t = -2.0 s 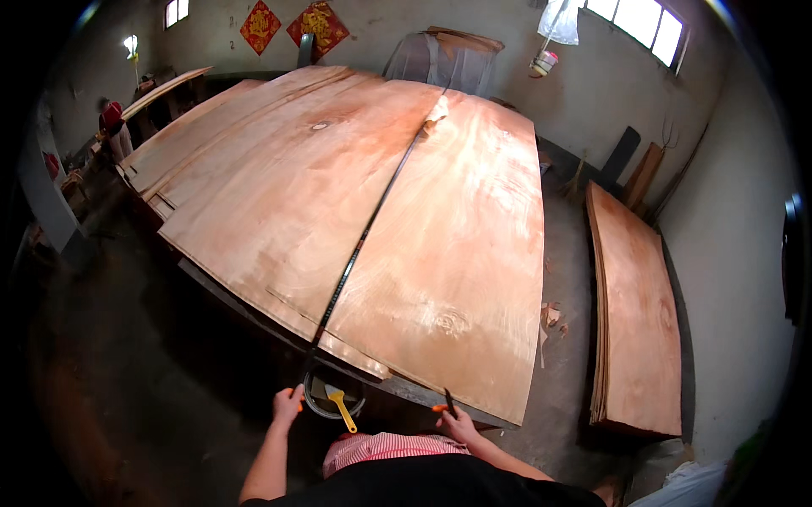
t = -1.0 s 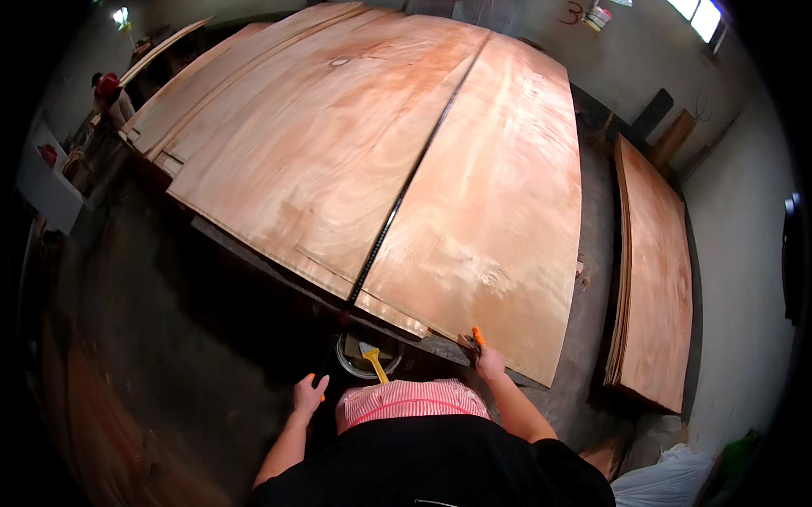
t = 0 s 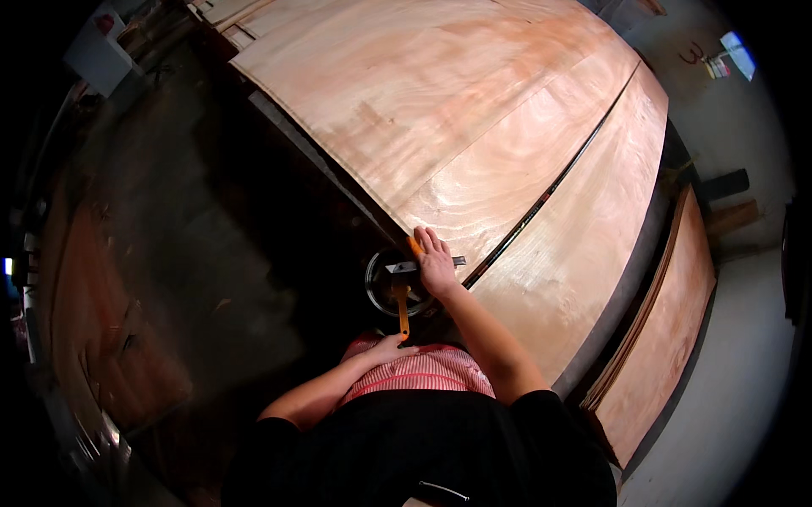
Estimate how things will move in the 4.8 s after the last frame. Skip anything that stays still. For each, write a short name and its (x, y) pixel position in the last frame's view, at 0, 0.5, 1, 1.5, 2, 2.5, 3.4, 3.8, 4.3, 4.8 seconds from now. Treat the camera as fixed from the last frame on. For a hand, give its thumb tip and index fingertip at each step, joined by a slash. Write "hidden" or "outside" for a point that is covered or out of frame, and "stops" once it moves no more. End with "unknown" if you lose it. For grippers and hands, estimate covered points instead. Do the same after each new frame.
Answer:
long black rod: (543, 200) (621, 109) (478, 293) (475, 332) (516, 386) (607, 468) (631, 474) (626, 495) (634, 489) (641, 483)
large wood veneer sheet: (552, 203) (592, 205) (604, 203) (617, 211) (648, 244) (685, 360) (693, 363) (688, 402) (690, 407) (691, 409)
dark flat knife: (425, 265) (544, 347) (529, 362) (503, 303) (553, 347) (615, 452) (646, 460) (641, 483) (647, 477) (652, 471)
left hand: (418, 351)/(410, 342) (440, 352)/(431, 346) (455, 338)/(445, 331) (467, 365)/(463, 338) (425, 353)/(420, 349) (523, 391)/(514, 384) (589, 371)/(577, 384) (597, 394)/(596, 398) (608, 406)/(608, 407) (621, 418)/(620, 420)
right hand: (426, 256)/(416, 237) (545, 331)/(544, 319) (522, 354)/(518, 346) (489, 308)/(498, 307) (537, 344)/(538, 342) (629, 446)/(625, 452) (644, 458)/(639, 465) (637, 481)/(633, 487) (644, 475)/(644, 476) (650, 469)/(649, 471)

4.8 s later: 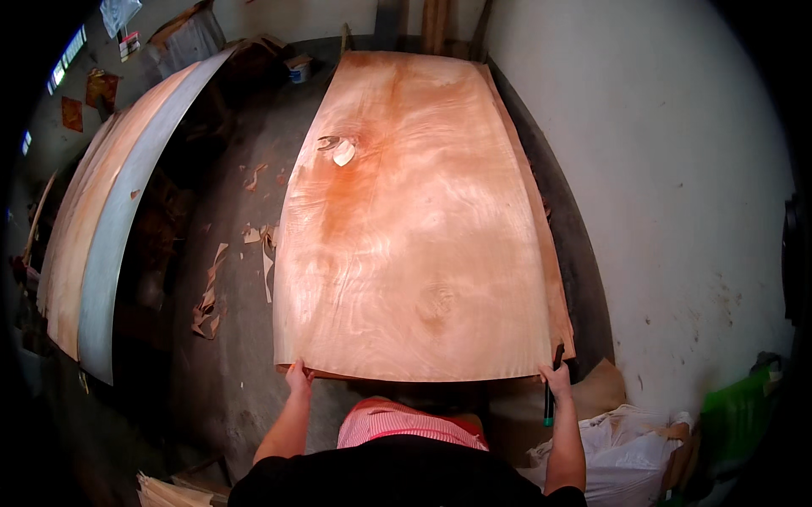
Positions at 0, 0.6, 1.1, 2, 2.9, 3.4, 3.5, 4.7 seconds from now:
long black rod: (549, 403) (561, 376) (563, 385) (557, 398) (542, 404) (549, 392) (555, 404) (523, 258)
large wood veneer sheet: (412, 203) (434, 216) (413, 253) (406, 272) (436, 291) (466, 283) (472, 275) (499, 214)
dark flat knife: (557, 360) (562, 341) (563, 351) (559, 367) (545, 375) hidden hidden hidden
left hand: (299, 359)/(301, 362) (353, 358)/(355, 360) (359, 364)/(360, 366) (368, 380)/(369, 382) (377, 380)/(383, 386) (372, 374)/(375, 381) (384, 378)/(379, 386) (475, 392)/(465, 389)
right hand: (543, 364)/(545, 368) (552, 343)/(555, 342) (556, 356)/(565, 349) (552, 371)/(564, 364) (539, 377)/(548, 374) (542, 388)/(550, 389) (550, 412)/(556, 415) (532, 441)/(529, 449)

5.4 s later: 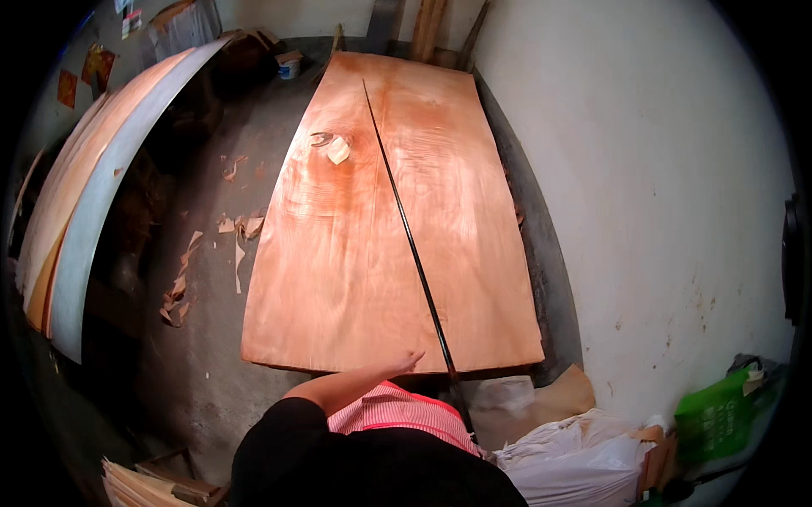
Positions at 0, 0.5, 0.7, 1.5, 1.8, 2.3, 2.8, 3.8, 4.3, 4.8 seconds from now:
long black rod: (414, 251) (427, 247) (434, 252) (391, 265) (440, 260) (429, 269) (334, 273) (452, 267) (417, 238) (276, 197)
large wood veneer sheet: (393, 190) (393, 190) (393, 190) (393, 190) (393, 190) (393, 190) (393, 190) (406, 199) (191, 147) (191, 147)
curled brown veneer scrap: (320, 138) (320, 138) (320, 138) (320, 138) (348, 126) (359, 136) (295, 101) hidden hidden hidden
left hand: (422, 352)/(417, 366) (474, 346)/(478, 354) (487, 381)/(489, 389) (475, 395)/(482, 411) (488, 344)/(495, 361) (496, 395)/(498, 410) (420, 369)/(434, 386) (399, 370)/(396, 373) (378, 386)/(372, 386) (311, 413)/(311, 413)
right hand: (487, 472)/(490, 474) (548, 449)/(554, 450) (572, 444)/(578, 444) (546, 473)/(549, 473) (540, 468)/(542, 468) (548, 487)/(548, 486) outside (489, 448)/(490, 455) (487, 415)/(484, 423) (409, 349)/(405, 361)

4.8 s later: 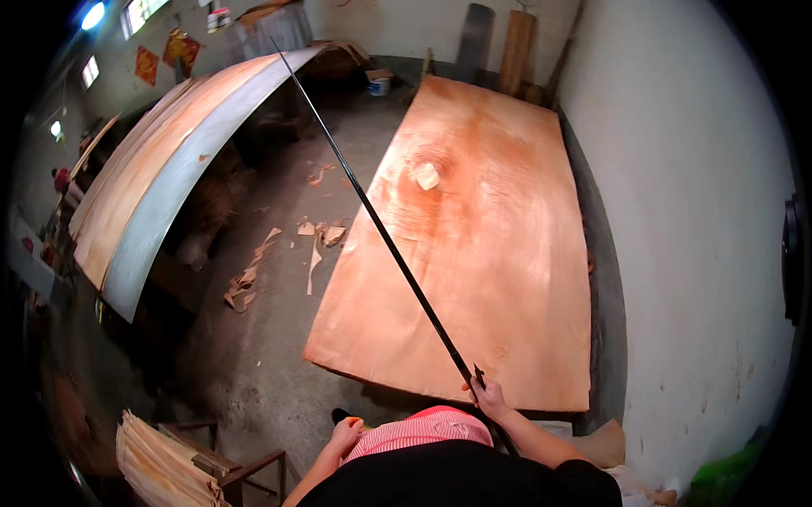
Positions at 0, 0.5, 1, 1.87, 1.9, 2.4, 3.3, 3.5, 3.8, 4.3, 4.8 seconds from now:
long black rod: (374, 218) (294, 204) (223, 183) (198, 150) (197, 148) (178, 146) (178, 154) (177, 155) (179, 159) (160, 164) (150, 159)
large wood veneer sheet: (155, 158) (155, 158) (155, 158) (155, 158) (155, 158) (120, 184) (126, 187) (133, 186) (141, 184) (190, 204) (190, 204)
dark flat knife: (480, 379) (306, 252) (248, 280) (189, 211) (188, 209) (169, 216) (166, 221) (167, 224) (168, 222) (163, 215) (215, 176)
left hand: (362, 421)/(361, 421) (255, 431)/(257, 432) (222, 408)/(227, 412) (122, 284)/(117, 288) (119, 282)/(113, 286) (110, 276)/(101, 277) (95, 289)/(99, 289) (113, 303)/(119, 304) (134, 318)/(140, 323) (149, 237)/(157, 241) (121, 253)/(119, 256)
right hand: (475, 379)/(468, 390) (301, 237)/(293, 247) (247, 258)/(240, 270) (191, 202)/(185, 214) (190, 202)/(184, 213) (173, 206)/(168, 217) (171, 207)/(166, 217) (172, 209)/(167, 218) (172, 208)/(168, 217) (159, 214)/(162, 218) (209, 178)/(211, 182)

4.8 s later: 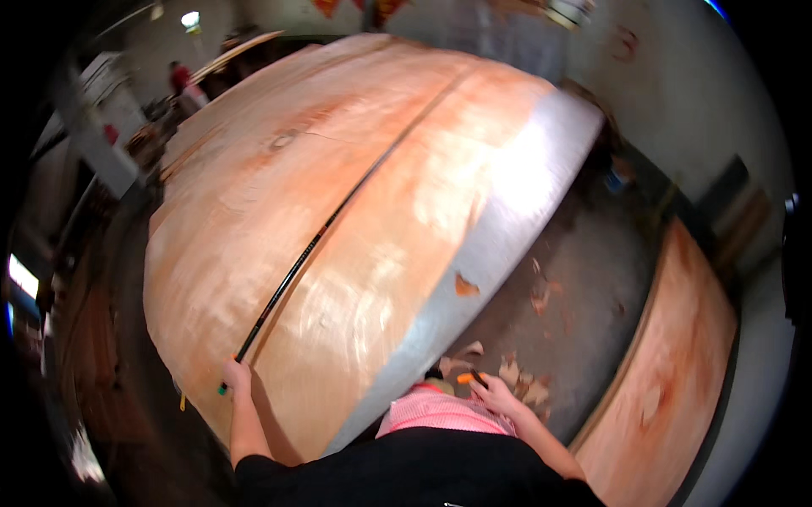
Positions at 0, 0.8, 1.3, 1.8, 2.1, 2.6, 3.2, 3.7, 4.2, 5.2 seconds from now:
long black rod: (327, 224) (378, 160) stops
dark flat knife: (482, 383) (570, 184) (595, 41) (592, 40) (592, 67) (559, 183) (573, 143) (566, 152) (545, 203) (493, 198)
long white perforated tape: hidden hidden (579, 23) (583, 18) (587, 41) (564, 66) (559, 87) (575, 75) stops
short white tape strip: hidden hidden hidden hidden hidden hidden hidden hidden (535, 207) (505, 213)
left hand: (243, 362)/(237, 361) (438, 295)/(431, 292) (508, 276)/(499, 274) (511, 275)/(501, 278) (515, 240)/(505, 241) (573, 123)/(566, 116) (565, 122)/(567, 122) (534, 121)/(529, 125) (532, 203)/(530, 205) (508, 216)/(491, 202)
right hand: (472, 384)/(468, 383) (558, 179)/(556, 181) (588, 26)/(585, 29) (588, 24)/(584, 25) (586, 55)/(582, 57) (545, 176)/(546, 182) (563, 142)/(562, 146) (558, 152)/(558, 158) (544, 206)/(542, 208) (493, 205)/(496, 208)

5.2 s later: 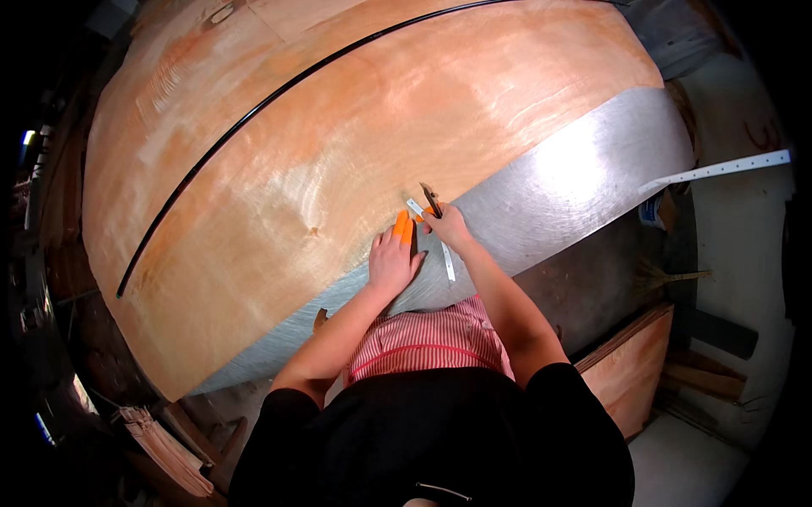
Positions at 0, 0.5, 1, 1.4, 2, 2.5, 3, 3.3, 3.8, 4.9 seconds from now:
dark flat knife: (433, 203) (447, 203) (448, 247) (394, 228) (392, 231) (392, 231) (398, 239) (423, 218) (424, 303) (432, 306)
short white tape strip: (434, 234) (453, 241) (431, 260) (399, 256) (380, 243) (387, 245) (408, 262) (413, 231) (406, 326) (404, 323)
left hand: (422, 256)/(409, 225) (424, 243)/(413, 221) (400, 293)/(386, 259) (391, 292)/(374, 260) (388, 276)/(365, 243) (393, 283)/(378, 247) (390, 282)/(379, 245) (391, 280)/(378, 243) (389, 323)/(390, 325) (389, 315)/(396, 314)
right hand: (424, 214)/(428, 220) (452, 211)/(455, 217) (444, 263)/(448, 270) (390, 245)/(394, 248) (389, 246)/(393, 249) (388, 247)/(394, 249) (395, 257)/(400, 254) (421, 235)/(426, 237) (419, 328)/(429, 330) (419, 328)/(427, 334)

